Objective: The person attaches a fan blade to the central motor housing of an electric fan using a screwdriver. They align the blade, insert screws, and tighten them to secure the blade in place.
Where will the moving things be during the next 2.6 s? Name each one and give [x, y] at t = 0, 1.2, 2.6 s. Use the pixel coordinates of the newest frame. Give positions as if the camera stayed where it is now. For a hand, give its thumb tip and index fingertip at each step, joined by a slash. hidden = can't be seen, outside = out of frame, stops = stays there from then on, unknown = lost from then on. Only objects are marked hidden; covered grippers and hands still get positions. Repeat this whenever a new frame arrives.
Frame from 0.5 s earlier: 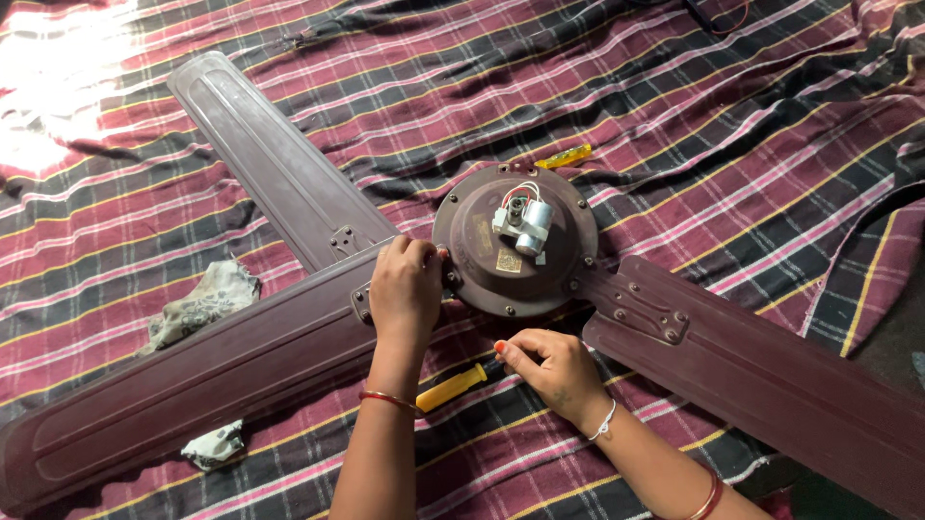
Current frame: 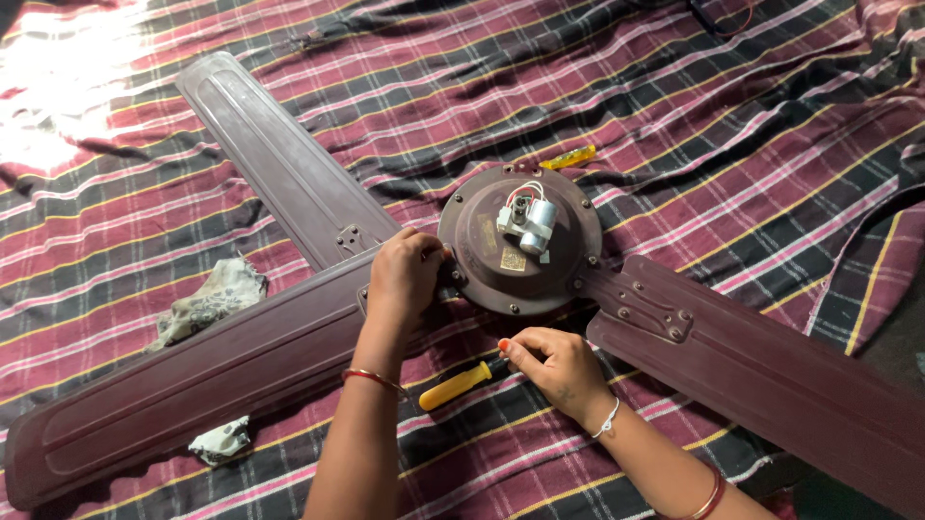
maroon ceiling fan with two attached blades: [519, 243] [511, 243] [524, 262]
left hand: [444, 251]/[439, 247] [446, 239]/[435, 244] [399, 243]/[382, 262]
right hand: [506, 346]/[509, 353] [573, 256]/[595, 229] [592, 269]/[615, 265]

